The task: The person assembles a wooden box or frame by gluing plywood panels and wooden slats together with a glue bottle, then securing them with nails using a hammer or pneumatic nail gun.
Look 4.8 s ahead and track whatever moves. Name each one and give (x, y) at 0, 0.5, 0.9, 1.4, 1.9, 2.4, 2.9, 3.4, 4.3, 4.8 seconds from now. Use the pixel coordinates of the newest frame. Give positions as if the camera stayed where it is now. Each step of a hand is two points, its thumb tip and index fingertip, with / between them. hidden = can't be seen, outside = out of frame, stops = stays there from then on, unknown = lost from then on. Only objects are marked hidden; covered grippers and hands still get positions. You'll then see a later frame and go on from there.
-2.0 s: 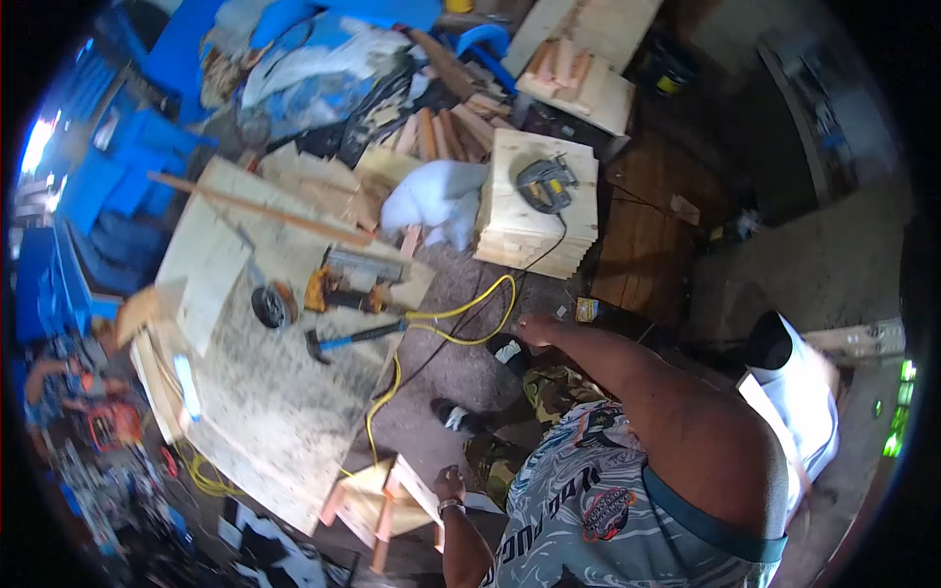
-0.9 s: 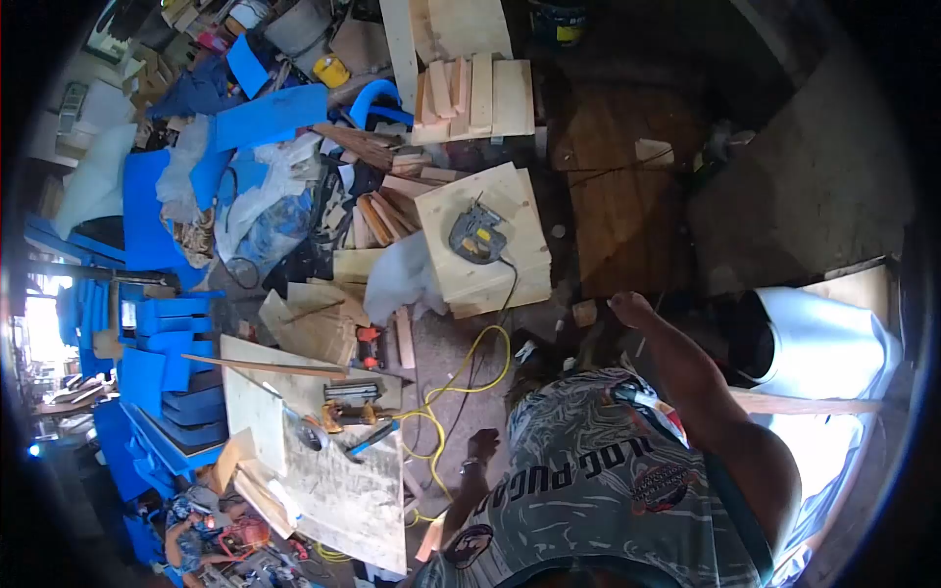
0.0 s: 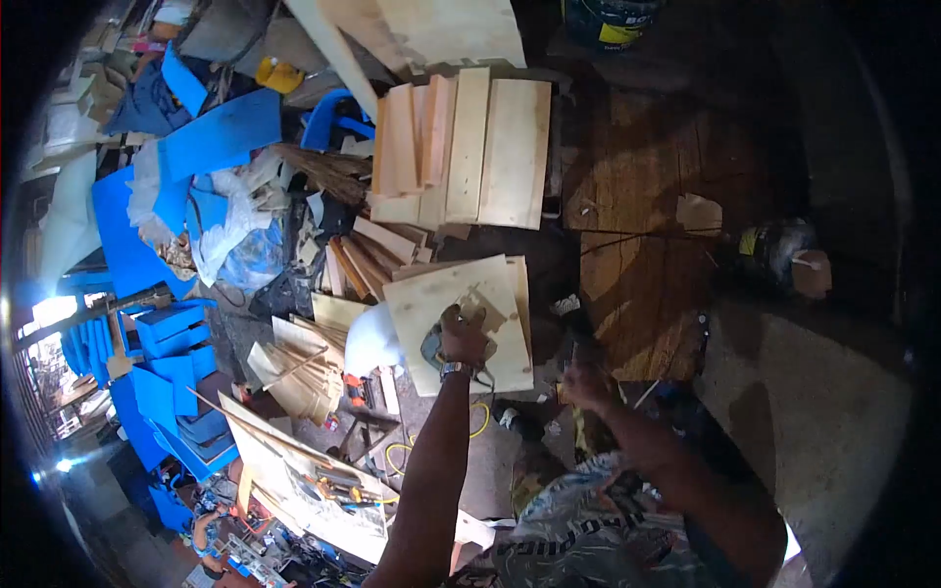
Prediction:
narrow plywood strip: (468, 144) (468, 144) (469, 139) (476, 129) (493, 170) (504, 221) (512, 374) (377, 508) (438, 531) (386, 489)
narrow plywood strip: hidden hidden hidden hidden hidden (491, 236) (534, 336) (374, 476) hidden hidden
left hand: (480, 314)/(457, 308) (454, 188)/(457, 203) (471, 193)/(474, 203) (503, 181)/(457, 174) (511, 226)/(473, 212) (493, 267)/(530, 258) (505, 492)/(507, 467) (441, 580)/(437, 562) (418, 583)/(419, 573) (373, 562)/(374, 558)
right hand: (565, 379)/(570, 378) (580, 372)/(583, 365) (578, 362)/(583, 366) (580, 366)/(585, 363) (579, 366)/(583, 365) (578, 364)/(580, 360) (488, 445)/(480, 435) (419, 583)/(407, 568) (412, 585)/(402, 567) (360, 555)/(367, 544)

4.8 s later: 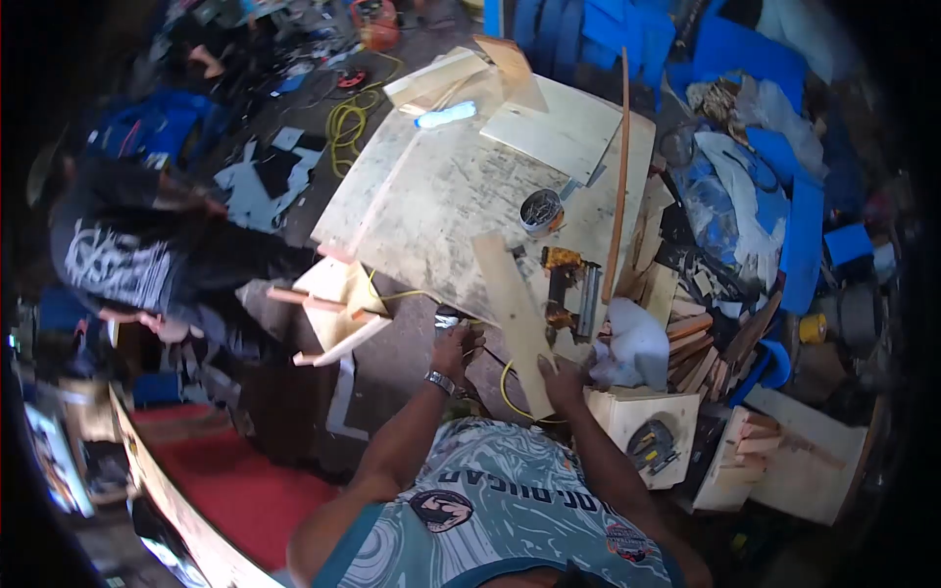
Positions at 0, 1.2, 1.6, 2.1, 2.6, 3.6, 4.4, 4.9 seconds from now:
narrow plywood strip: (515, 320) (593, 287) (602, 342) (602, 342) (602, 342) (602, 342) (619, 285) (446, 293)
wide plywood panel: (553, 128) (553, 128) (553, 128) (544, 139) (484, 178) (417, 213) (411, 192) (414, 185)
left hand: (465, 325)/(470, 327) (469, 166)/(462, 165) (491, 124)/(480, 118) (485, 115)/(473, 117) (388, 200)/(382, 203) (348, 245)/(359, 244) (364, 207)/(372, 213) (377, 202)/(382, 206)
right hand: (542, 358)/(546, 363) (563, 237)/(577, 229) (572, 172)/(589, 175) (582, 159)/(583, 172) (542, 184)/(553, 191) (454, 261)/(470, 261) (589, 306)/(595, 303) (486, 301)/(488, 290)

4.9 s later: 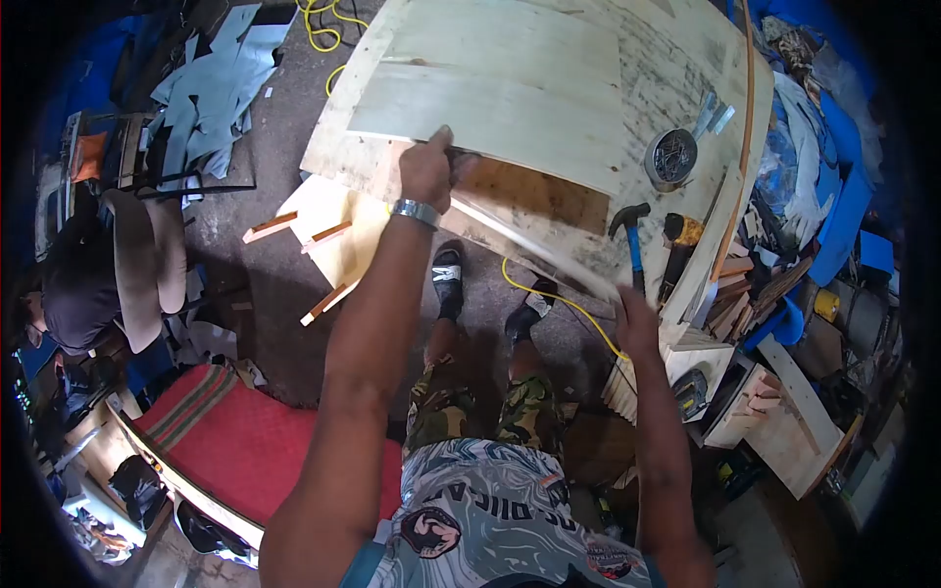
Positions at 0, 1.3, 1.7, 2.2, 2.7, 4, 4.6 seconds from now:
narrow plywood strip: (532, 250) (500, 187) (500, 187) (500, 187) (498, 190) (577, 341) (563, 332)
wide plywood panel: (493, 85) (518, 95) stops
plastic glue bottle with blue cap: outside outside outside (668, 267) (672, 395) (802, 403) (742, 378)
left hand: (446, 127)/(454, 133) (518, 8)/outside outside (576, 270)/(583, 235) (408, 156)/(384, 137) (539, 376)/(543, 353) (521, 355)/(529, 339)
right hand: (621, 307)/(623, 289) (568, 357)/(570, 348) (556, 308)/(561, 302) (657, 261)/(658, 251) (666, 394)/(662, 387) (790, 445)/(796, 409) (723, 431)/(730, 383)

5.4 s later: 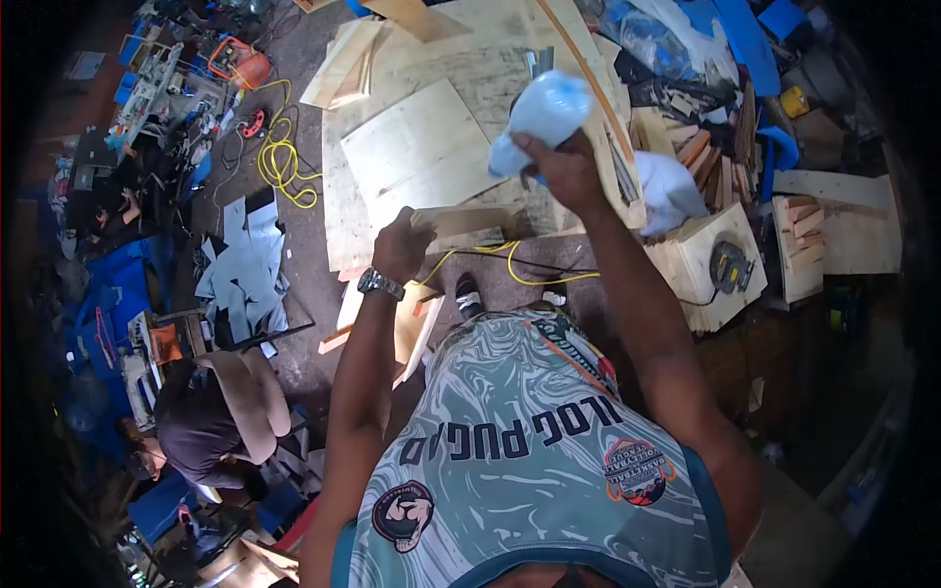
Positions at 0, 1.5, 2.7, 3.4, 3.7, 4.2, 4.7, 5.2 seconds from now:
narrow plywood strip: (463, 222) (439, 226) (450, 223) (447, 216) (454, 213) (474, 209) (456, 218) (435, 284)
plastic glue bottle with blue cap: (540, 122) (492, 177) (534, 184) (523, 181) (497, 160) (520, 129) (530, 191) (564, 140)
left hand: (432, 231)/(417, 222) (417, 237)/(407, 230) (414, 226)/(407, 221) (420, 221)/(408, 213) (430, 212)/(416, 204) (449, 210)/(434, 200) (424, 225)/(413, 219) (399, 337)/(396, 331)
right hand: (523, 135)/(527, 117) (504, 162)/(515, 154) (529, 181)/(538, 176) (513, 174)/(518, 175) (483, 155)/(487, 148) (509, 124)/(512, 120) (528, 185)/(534, 187) (568, 131)/(573, 136)

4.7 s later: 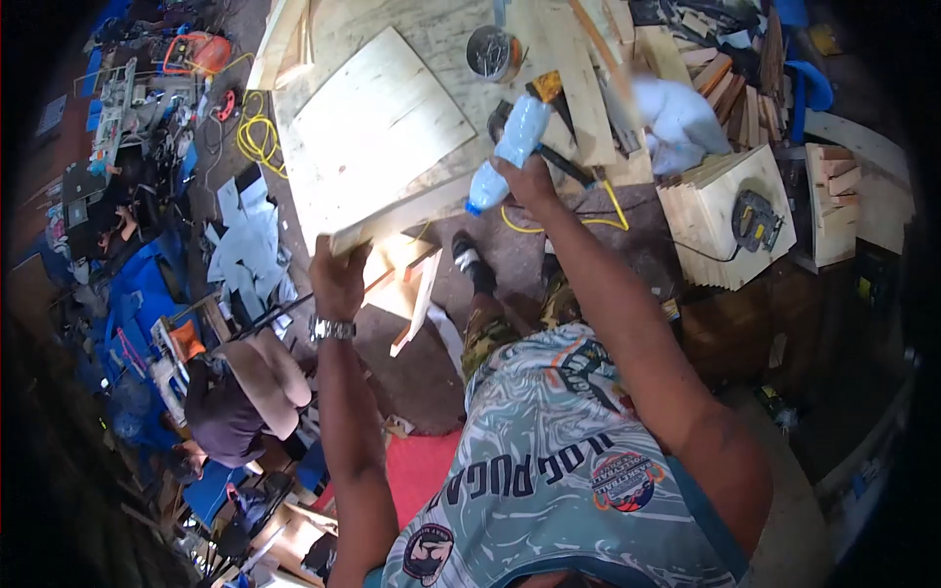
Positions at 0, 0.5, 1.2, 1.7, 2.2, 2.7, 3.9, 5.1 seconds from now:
narrow plywood strip: (409, 215) (410, 268) (517, 205) (543, 127) (579, 130) (416, 185) (396, 175) (377, 184)
wide plywood panel: (382, 125) (382, 125) (349, 141) (366, 125) (346, 129) (341, 135) (375, 145) (377, 145)
plastic glue bottle with blue cap: (509, 151) (549, 79) (540, 48) stops
left hand: (363, 246)/(349, 240) (378, 336)/(377, 326) (346, 211)/(346, 225) (347, 200)/(355, 217) (326, 199)/(333, 203) (299, 186)/(309, 197) (315, 188)/(320, 192) (330, 221)/(325, 217)
right hand: (493, 160)/(504, 156) (547, 76)/(556, 80) (583, 240)/(592, 231) (614, 162)/(624, 152) (653, 192)/(664, 180) (485, 162)/(484, 150) (463, 135)/(457, 128) (449, 123)/(454, 119)

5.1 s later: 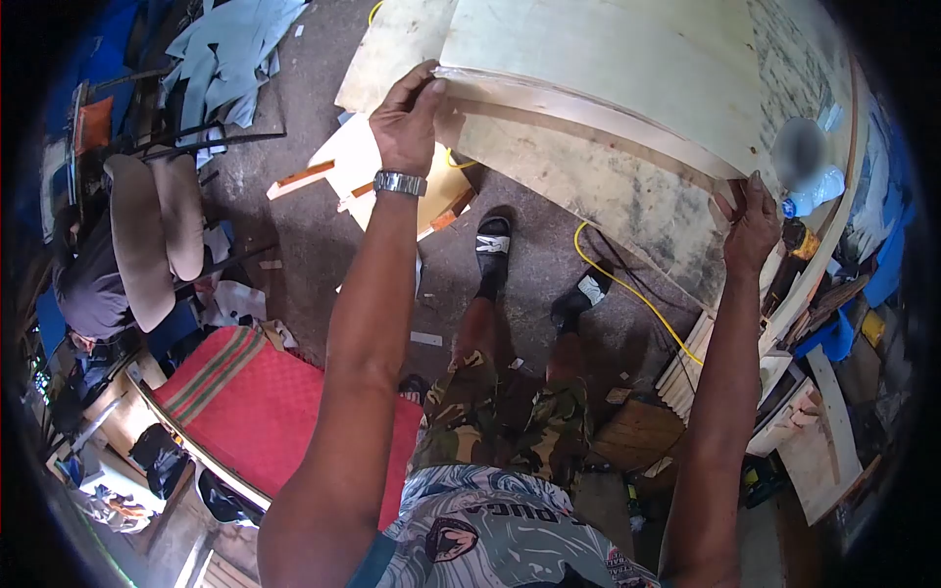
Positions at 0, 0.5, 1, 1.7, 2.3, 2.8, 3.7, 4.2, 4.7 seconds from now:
narrow plywood strip: (595, 115) (595, 117) (617, 122) (614, 116) (592, 112) (589, 104) (627, 115) (617, 113) (593, 104)
wide plywood panel: (603, 51) (596, 54) (639, 64) (629, 64) (602, 51) (598, 52) (652, 64) (637, 59) (609, 44)
left hand: (441, 84)/(432, 67) (441, 74)/(434, 53) (430, 72)/(426, 56) (435, 74)/(423, 53) (433, 68)/(423, 51) (427, 57)/(420, 45) (419, 47)/(419, 46) (422, 46)/(419, 46) (426, 67)/(425, 53)
right hand: (755, 180)/(747, 171) (756, 184)/(750, 175) (737, 190)/(748, 171) (745, 184)/(744, 175) (747, 170)/(742, 177) (743, 167)/(738, 171) (746, 187)/(740, 173) (747, 166)/(738, 170) (743, 173)/(737, 170)

